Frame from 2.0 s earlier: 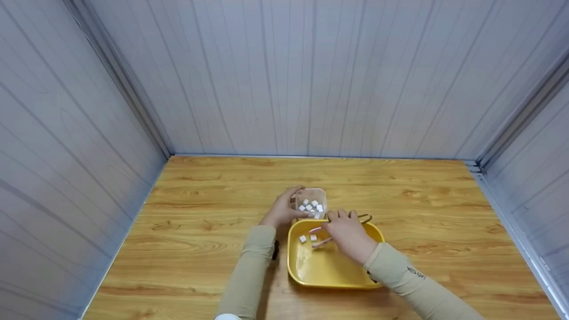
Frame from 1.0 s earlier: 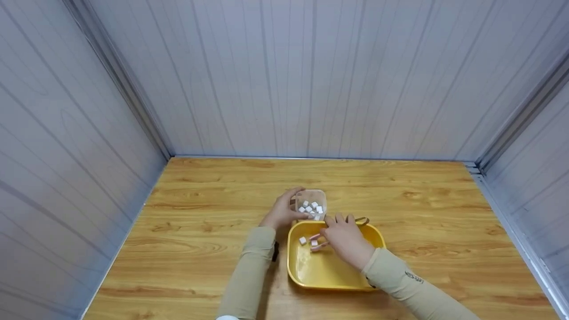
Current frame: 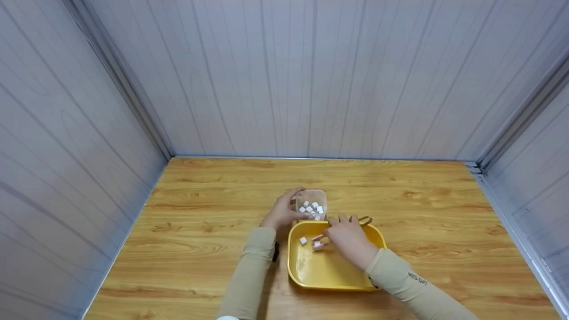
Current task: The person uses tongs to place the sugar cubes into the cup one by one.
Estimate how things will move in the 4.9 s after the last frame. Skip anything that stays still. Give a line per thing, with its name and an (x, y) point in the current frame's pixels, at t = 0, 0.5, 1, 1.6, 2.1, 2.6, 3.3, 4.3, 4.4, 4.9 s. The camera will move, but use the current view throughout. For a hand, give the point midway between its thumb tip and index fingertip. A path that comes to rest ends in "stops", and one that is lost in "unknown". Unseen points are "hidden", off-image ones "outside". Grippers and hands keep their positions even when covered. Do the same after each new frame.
pink-tipped tongs: (341, 231) (347, 223) (349, 209) (346, 202) (347, 203) (348, 204) (349, 202) (344, 214) (342, 215) (340, 220)
white sugar cube: (317, 244) (320, 235) (319, 218) (318, 208) (320, 208) (320, 208) (320, 208) hidden hidden hidden
right hand: (325, 236) (333, 228) (333, 212) (330, 201) (332, 201) (331, 201) (334, 199) (332, 212) (330, 214) (327, 220)

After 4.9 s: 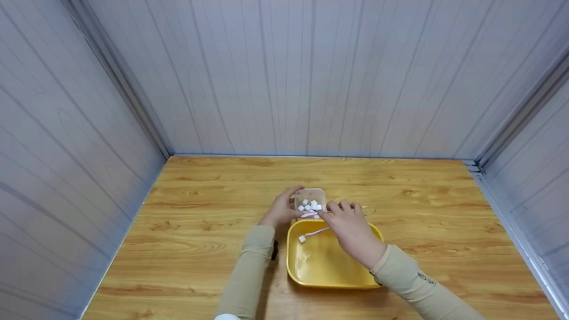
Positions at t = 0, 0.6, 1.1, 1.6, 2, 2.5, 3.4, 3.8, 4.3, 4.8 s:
pink-tipped tongs: (338, 218) (334, 223) (331, 228) (329, 228) (328, 229) (327, 231) (339, 217) (344, 205) (344, 198) (343, 194)
white sugar cube: (301, 239) (301, 239) (301, 239) (301, 239) (303, 241) (305, 249) (311, 231) (314, 214) (314, 205) (315, 202)
right hand: (326, 218) (320, 227) (317, 231) (313, 233) (313, 235) (312, 238) (324, 222) (329, 206) (328, 198) (328, 195)

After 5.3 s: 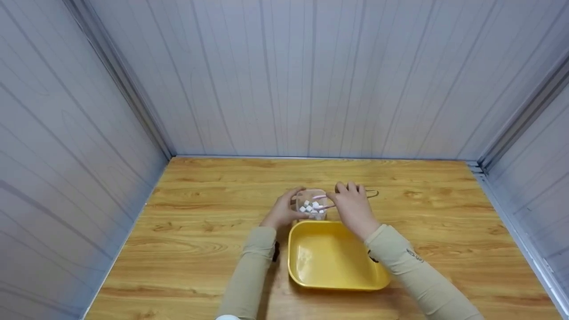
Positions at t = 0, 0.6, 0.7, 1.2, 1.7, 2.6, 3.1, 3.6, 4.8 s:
pink-tipped tongs: (345, 197) (347, 198) (348, 199) (354, 197) (373, 198) (399, 213) (399, 220) stops
right hand: (330, 197) (332, 198) (332, 198) (340, 196) (355, 195) (382, 206) (387, 209) (384, 211) (383, 217)

